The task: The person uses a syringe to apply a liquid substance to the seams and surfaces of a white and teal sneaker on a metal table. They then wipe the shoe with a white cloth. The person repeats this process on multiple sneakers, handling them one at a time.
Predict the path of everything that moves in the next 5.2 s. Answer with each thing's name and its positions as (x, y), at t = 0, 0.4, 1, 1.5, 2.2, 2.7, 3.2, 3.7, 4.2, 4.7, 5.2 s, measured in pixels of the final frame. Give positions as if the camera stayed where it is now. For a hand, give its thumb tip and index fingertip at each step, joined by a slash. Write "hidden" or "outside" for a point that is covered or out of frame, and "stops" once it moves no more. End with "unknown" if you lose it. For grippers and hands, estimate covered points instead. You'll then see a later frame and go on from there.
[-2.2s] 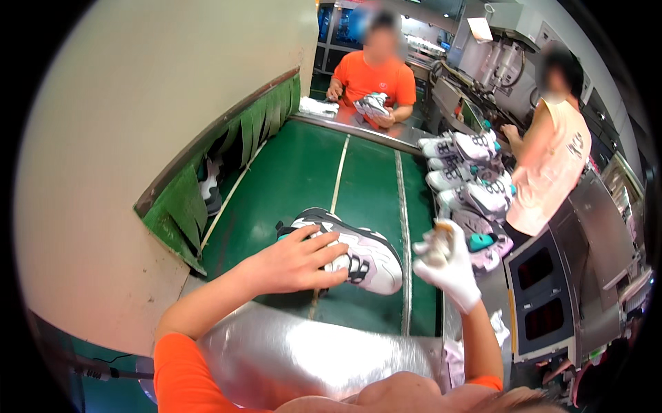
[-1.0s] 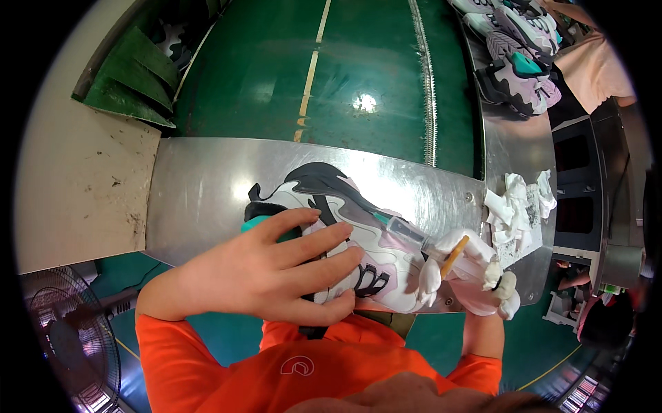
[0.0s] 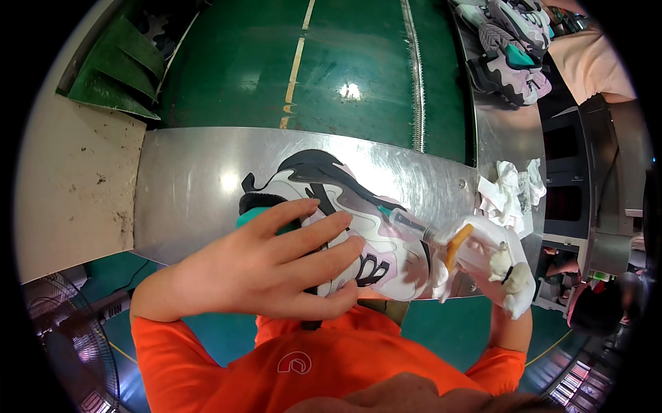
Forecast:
white, lilac and black sneaker with teal insert: (336, 227) (337, 229) (348, 231) (356, 242) (355, 248) (357, 251) (357, 250) (377, 233) (397, 235) (330, 238) (213, 187)
clear syringe with teal tip: (416, 227) (425, 233) (441, 249) (451, 263) (450, 271) (454, 280) (456, 286) (428, 271) (410, 265) (445, 259) (241, 167)
left hand: (323, 273)/(338, 285) (322, 272)/(340, 283) (316, 275)/(337, 280) (313, 282)/(336, 284) (317, 306)/(341, 302) (324, 306)/(349, 305) (324, 306)/(349, 303) (320, 275)/(362, 246) (409, 255)/(430, 199) (393, 226)/(419, 171) (165, 100)/(192, 67)
right hand: (507, 314)/(441, 233) (510, 328)/(445, 240) (505, 320)/(457, 255) (503, 330)/(459, 273) (490, 335)/(450, 272) (491, 348)/(452, 285) (467, 365)/(452, 292) (404, 361)/(425, 292) (381, 346)/(400, 290) (426, 374)/(437, 286) (325, 330)/(270, 184)

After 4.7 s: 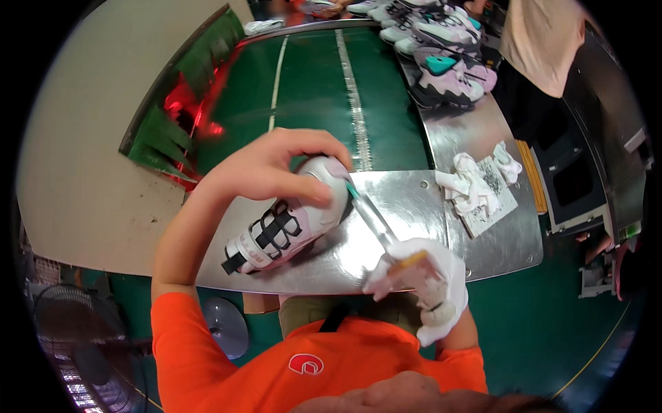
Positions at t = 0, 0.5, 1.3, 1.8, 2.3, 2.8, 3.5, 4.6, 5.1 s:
white, lilac and black sneaker with teal insert: (290, 219) (228, 215) (276, 216) (299, 223) (299, 223) (299, 222) (300, 225) (294, 219) (297, 216)
clear syringe with teal tip: (376, 223) (240, 188) (415, 174) (369, 205) (363, 204) (364, 205) (393, 175) (381, 185) (387, 182)
left hand: (324, 204)/(339, 171) (199, 162)/(211, 144) (252, 248)/(233, 217) (298, 212)/(287, 195) (302, 215)/(287, 198) (306, 217)/(290, 201) (308, 219)/(291, 198) (298, 207)/(282, 192) (300, 200)/(284, 188)
right hand: (405, 340)/(378, 246) (290, 277)/(257, 198) (406, 230)/(433, 171) (336, 259)/(343, 220) (335, 259)/(335, 224) (338, 260)/(337, 230) (348, 220)/(355, 197) (336, 205)/(355, 190) (347, 209)/(366, 187)

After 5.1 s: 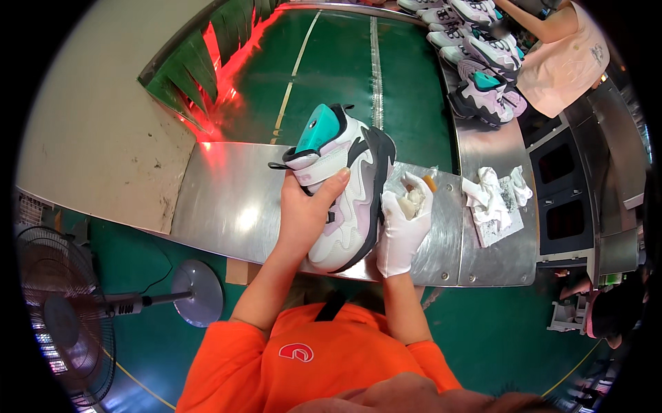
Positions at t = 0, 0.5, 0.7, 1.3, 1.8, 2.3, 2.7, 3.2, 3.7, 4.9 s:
white, lilac and black sneaker with teal insert: (341, 188) (344, 185) (346, 183) (344, 184) (331, 145) (244, 77) (207, 92) (211, 79) stops
clear syringe with teal tip: (430, 177) (435, 169) (438, 167) (460, 147) (471, 177) (472, 224) (482, 230) (487, 235) (491, 243) (488, 224)
left hand: (347, 172)/(324, 156) (343, 167)/(330, 151) (347, 166)/(329, 150) (345, 166)/(329, 152) (335, 122)/(320, 115) (250, 59)/(238, 56) (234, 70)/(229, 67) (383, 47)/(409, 31) (195, 125)/outside (393, 296)/(433, 290)
right hand: (387, 192)/(407, 176) (384, 182)/(407, 167) (383, 183)/(405, 167) (401, 175)/(422, 145) (418, 212)/(449, 177) (444, 245)/(480, 227) (441, 237)/(479, 227) (453, 236)/(483, 232) (455, 252)/(487, 241) (452, 235)/(484, 223)

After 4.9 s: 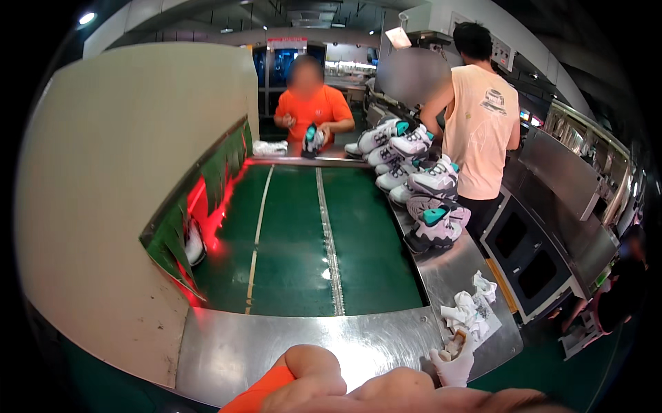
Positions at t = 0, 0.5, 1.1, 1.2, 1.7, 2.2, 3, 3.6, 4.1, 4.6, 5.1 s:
white, lilac and black sneaker with teal insert: (312, 140) (312, 140) (348, 226) (344, 223) (324, 384) (325, 384) (310, 395) (303, 396) (309, 391) (315, 388) (321, 377)
clear syringe with teal tip: (462, 330) (454, 336) (458, 338) (455, 335) (451, 383) (419, 379) (430, 376) (430, 382) (435, 383) (436, 382) (422, 378)
left hand: outside/(432, 400) (351, 346)/(364, 336) (366, 217)/(354, 199) (365, 227)/(361, 207) outside outside/(335, 411) outside outside outside outside (330, 406)/(350, 382)
right hand: (434, 352)/(459, 332) (423, 359)/(448, 337) (428, 360)/(454, 339) (425, 359)/(451, 337) (453, 386)/(451, 363) (492, 394)/(431, 378) (495, 387)/(440, 380) (492, 401)/(442, 384) (496, 403)/(445, 387) outside/(443, 389) outside/(428, 391)

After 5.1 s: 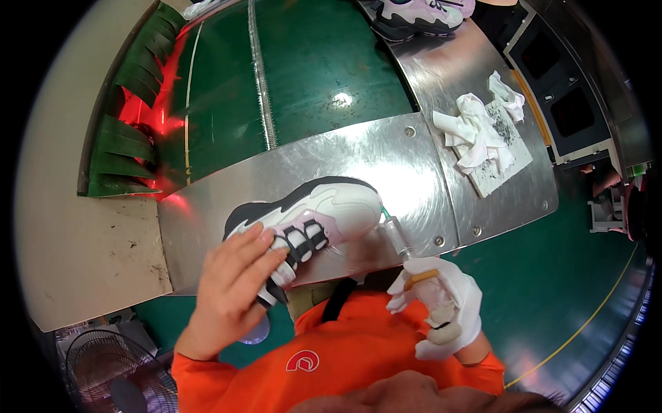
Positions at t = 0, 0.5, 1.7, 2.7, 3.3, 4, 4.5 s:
white, lilac and black sneaker with teal insert: (302, 223) (325, 188) (167, 232) (183, 206) (183, 213) (153, 129) (140, 128)
clear syringe with teal tip: (398, 240) (383, 234) (211, 155) (286, 167) (286, 174) (477, 174) (476, 163)
left hand: (271, 283)/(280, 251) (241, 259)/(274, 182) (174, 153)/(191, 130) (172, 160)/(196, 149) (180, 158)/(202, 149) (136, 166)/(150, 168) (196, 117)/(186, 126)
right hand: (408, 353)/(405, 263) (379, 331)/(377, 264) (292, 247)/(250, 147) (357, 206)/(312, 173) (365, 217)/(319, 160) (429, 205)/(468, 172) (437, 203)/(472, 167)

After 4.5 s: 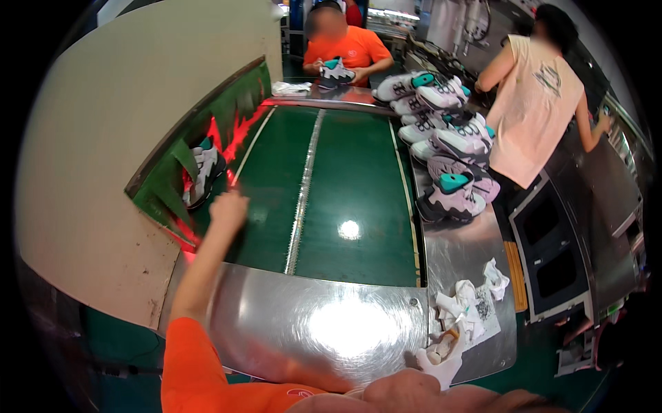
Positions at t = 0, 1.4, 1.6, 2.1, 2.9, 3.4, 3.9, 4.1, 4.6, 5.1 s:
white, lilac and black sneaker with teal insert: (335, 73) (335, 73) (335, 73) (335, 73) (381, 192) (343, 170) (315, 323) (304, 343) (307, 339) (305, 337)
clear syringe with teal tip: (456, 327) (459, 323) (460, 323) (461, 320) (454, 332) (445, 322) (458, 325) (431, 354) (466, 320) (440, 324)
left hand: (246, 199)/(234, 200) (298, 228)/(294, 211) (298, 229)/(293, 211) (296, 229)/(291, 211) (412, 149)/(382, 147) (351, 164)/(333, 143) (266, 365)/(283, 370) (263, 384)/(270, 391) (275, 376)/(292, 384) (285, 369)/(297, 376)
right hand: (417, 352)/(452, 329) (424, 346)/(453, 327) (424, 347)/(452, 328) (426, 347)/(453, 327) (413, 354)/(447, 333) (403, 342)/(435, 319) (423, 350)/(452, 330) (417, 382)/(428, 352) (446, 363)/(465, 329) (426, 358)/(434, 330)

